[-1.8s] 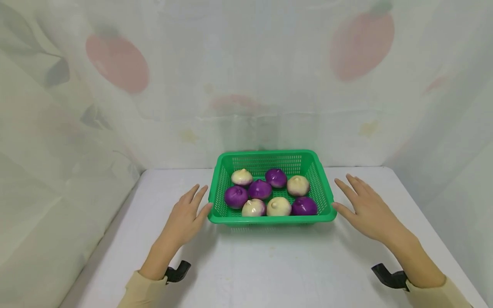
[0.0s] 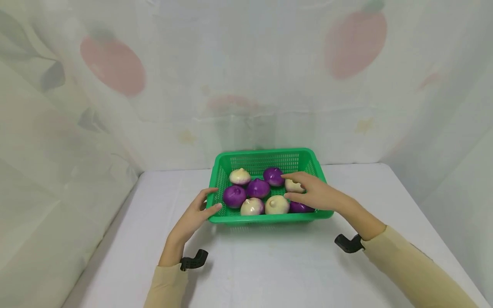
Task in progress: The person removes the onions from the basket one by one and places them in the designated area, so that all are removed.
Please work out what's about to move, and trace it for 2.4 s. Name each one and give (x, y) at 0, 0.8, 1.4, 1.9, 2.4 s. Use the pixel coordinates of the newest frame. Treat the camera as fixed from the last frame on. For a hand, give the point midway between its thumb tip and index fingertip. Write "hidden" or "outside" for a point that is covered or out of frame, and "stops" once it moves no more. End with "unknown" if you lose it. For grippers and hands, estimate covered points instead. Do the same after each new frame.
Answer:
right hand: (278, 188) (265, 197) (261, 204) (263, 205) (267, 198)

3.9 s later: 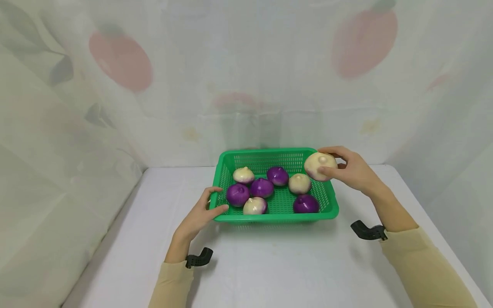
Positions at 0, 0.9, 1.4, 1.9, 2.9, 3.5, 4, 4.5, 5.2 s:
cream-white onion: (320, 166) (342, 160) (343, 165) (339, 172) (337, 176) stops
right hand: (315, 160) (338, 154) (340, 158) (334, 165) (331, 169) (334, 160) (329, 152) (325, 145) (306, 144)

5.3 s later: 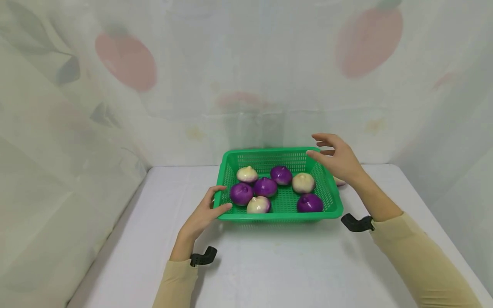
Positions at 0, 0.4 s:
right hand: (306, 144) (293, 149)

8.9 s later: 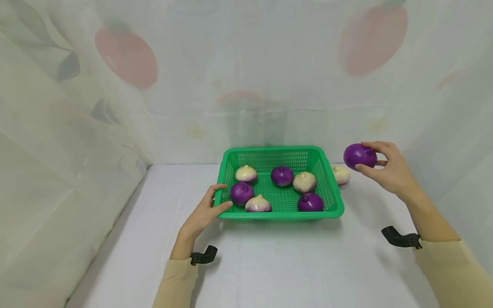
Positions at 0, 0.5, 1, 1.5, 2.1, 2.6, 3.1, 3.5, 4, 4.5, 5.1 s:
purple onion: (360, 157) (365, 156) (369, 162) (368, 166) (364, 173) stops
right hand: (356, 156) (360, 155) (363, 160) (363, 163) (359, 170) (360, 171) (368, 163) (371, 160) (363, 154) (350, 153) (332, 158)

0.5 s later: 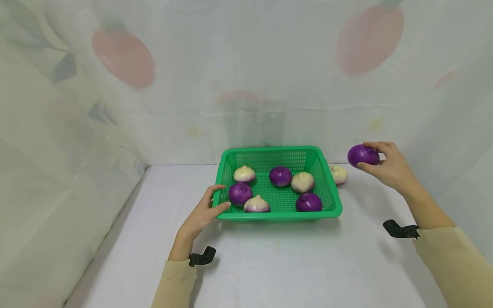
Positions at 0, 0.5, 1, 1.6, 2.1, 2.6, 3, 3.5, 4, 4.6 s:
purple onion: (363, 157) (367, 162) (365, 165) (362, 173) stops
right hand: (358, 155) (361, 160) (361, 163) (357, 170) (358, 171) (366, 163) (369, 159) (361, 154) (348, 153) (330, 158)

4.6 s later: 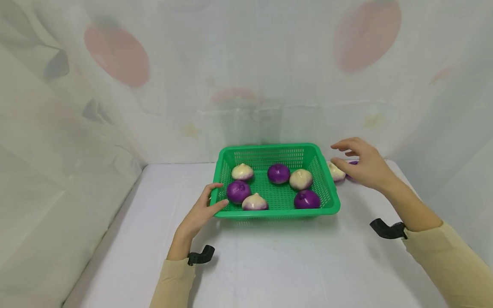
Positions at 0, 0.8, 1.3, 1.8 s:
right hand: (328, 155) (304, 174) (294, 177) (284, 170)

